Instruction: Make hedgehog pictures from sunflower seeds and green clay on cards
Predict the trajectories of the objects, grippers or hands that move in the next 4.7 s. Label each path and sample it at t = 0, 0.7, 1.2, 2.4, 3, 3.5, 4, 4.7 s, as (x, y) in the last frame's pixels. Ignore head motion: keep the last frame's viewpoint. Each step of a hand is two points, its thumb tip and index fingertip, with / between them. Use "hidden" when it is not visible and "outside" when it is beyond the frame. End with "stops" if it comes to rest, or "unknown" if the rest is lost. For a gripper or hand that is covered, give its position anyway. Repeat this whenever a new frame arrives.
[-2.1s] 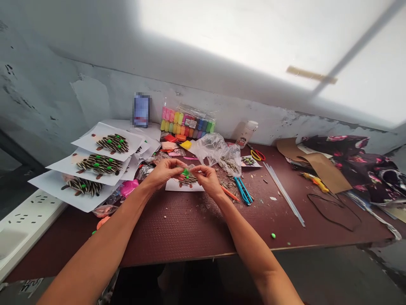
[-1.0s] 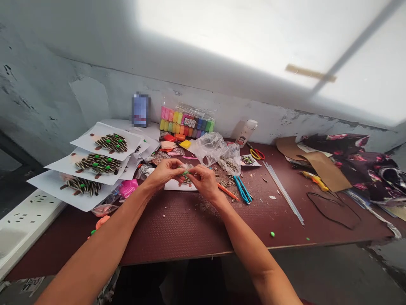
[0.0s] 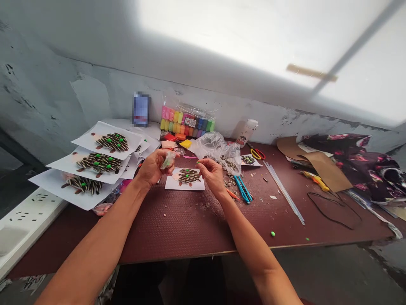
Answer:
small clear plastic packet of green clay: (168, 161) (175, 181) (172, 179) (172, 182) (164, 173) stops
left hand: (171, 150)/(173, 158) (193, 168)/(189, 177) (191, 166)/(189, 171) (191, 172)/(186, 177) (181, 162)/(184, 160) (179, 161)/(180, 158) (181, 161)/(182, 158) (181, 157)/(178, 160)
right hand: (197, 163)/(196, 164) (189, 168)/(187, 170) (196, 165)/(192, 168) (200, 167)/(198, 167) (196, 165)/(197, 169) (200, 165)/(197, 165) (200, 166)/(199, 171) (199, 171)/(196, 169)

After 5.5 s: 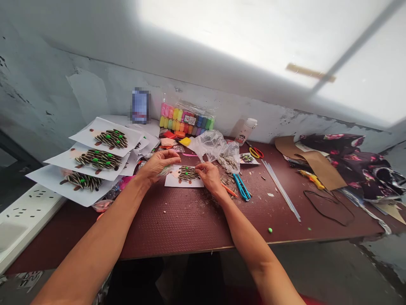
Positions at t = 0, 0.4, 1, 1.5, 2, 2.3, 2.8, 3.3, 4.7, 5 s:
small clear plastic packet of green clay: (165, 170) (165, 171) (166, 170) (166, 171) (166, 171) (167, 171) (173, 177) (175, 169) (182, 169) (184, 170)
left hand: (183, 159)/(177, 158) (183, 160)/(179, 158) (184, 160)/(178, 160) (183, 160)/(178, 160) (183, 160)/(178, 160) (185, 161)/(181, 159) (191, 166)/(188, 165) (183, 159)/(182, 159) (188, 163)/(182, 163) (189, 166)/(184, 164)
right hand: (197, 169)/(193, 169) (196, 170)/(193, 170) (199, 171)/(193, 168) (200, 171)/(193, 168) (199, 171)/(192, 169) (199, 172)/(192, 169) (185, 170)/(183, 171) (189, 168)/(191, 169) (193, 169)/(186, 167) (191, 169)/(186, 168)

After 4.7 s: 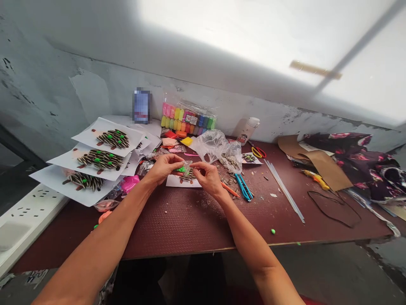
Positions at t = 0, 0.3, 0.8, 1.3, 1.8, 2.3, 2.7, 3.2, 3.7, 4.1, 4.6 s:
left hand: (190, 163)/(183, 162) (190, 166)/(185, 164) (189, 169)/(186, 163) (190, 166)/(187, 164) (189, 169)/(186, 162) (189, 170)/(186, 162) (188, 169)/(185, 162) (189, 171)/(187, 163) (189, 172)/(188, 162) (191, 171)/(188, 163) (186, 170)/(186, 162)
right hand: (194, 169)/(188, 167) (193, 169)/(188, 167) (193, 167)/(192, 169) (192, 170)/(194, 173) (190, 170)/(189, 171) (187, 169)/(187, 174) (190, 168)/(186, 169) (187, 172)/(184, 171) (187, 172)/(184, 171) (186, 172)/(184, 173) (190, 169)/(187, 170)

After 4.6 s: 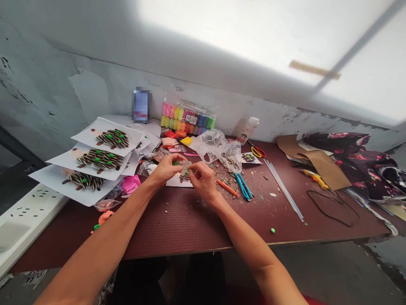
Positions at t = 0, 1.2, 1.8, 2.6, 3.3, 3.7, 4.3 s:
small clear plastic packet of green clay: (184, 168) (177, 176) (174, 173) (173, 173) (175, 178) stops
small bit of green clay: hidden hidden hidden hidden (187, 173) (191, 170) (198, 170)
left hand: (186, 169)/(186, 162) (195, 167)/(188, 171) (190, 161)/(188, 164) (190, 162)/(188, 163) (195, 162)/(186, 172) (196, 165)/(192, 170) (192, 162)/(189, 169)
right hand: (190, 169)/(187, 170) (189, 164)/(187, 165) (193, 164)/(187, 156) (198, 159)/(194, 159) (188, 168)/(191, 170) (188, 168)/(191, 168) (199, 171)/(197, 172)

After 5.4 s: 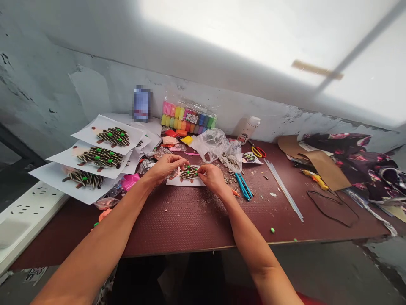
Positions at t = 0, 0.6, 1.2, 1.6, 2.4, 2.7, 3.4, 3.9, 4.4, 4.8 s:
small clear plastic packet of green clay: (175, 172) (174, 173) (174, 172) (174, 172) (175, 173) (175, 173) (178, 188) (178, 188) (177, 185) hidden
left hand: (189, 160)/(189, 165) (189, 159)/(188, 164) (189, 160)/(188, 165) (189, 160)/(188, 165) (189, 162)/(189, 166) (189, 162)/(189, 166) (193, 182)/(199, 171) (195, 180)/(197, 172) (193, 177)/(196, 173) (189, 170)/(190, 169)

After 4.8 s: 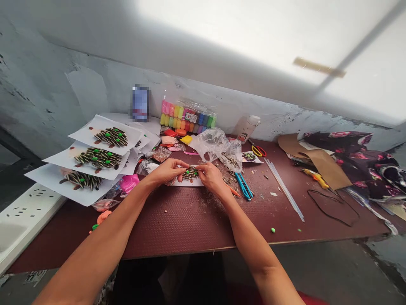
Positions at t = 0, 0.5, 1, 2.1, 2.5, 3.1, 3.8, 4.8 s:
left hand: (188, 170)/(190, 169) (184, 167)/(186, 165) (182, 167)/(185, 165) (178, 170)/(184, 166) stops
right hand: (200, 171)/(194, 168) (200, 172)/(194, 169) (200, 171)/(193, 168) (191, 165)/(189, 166) (189, 165)/(188, 166) (192, 166)/(189, 167) (199, 166)/(197, 168) (189, 169)/(187, 170)

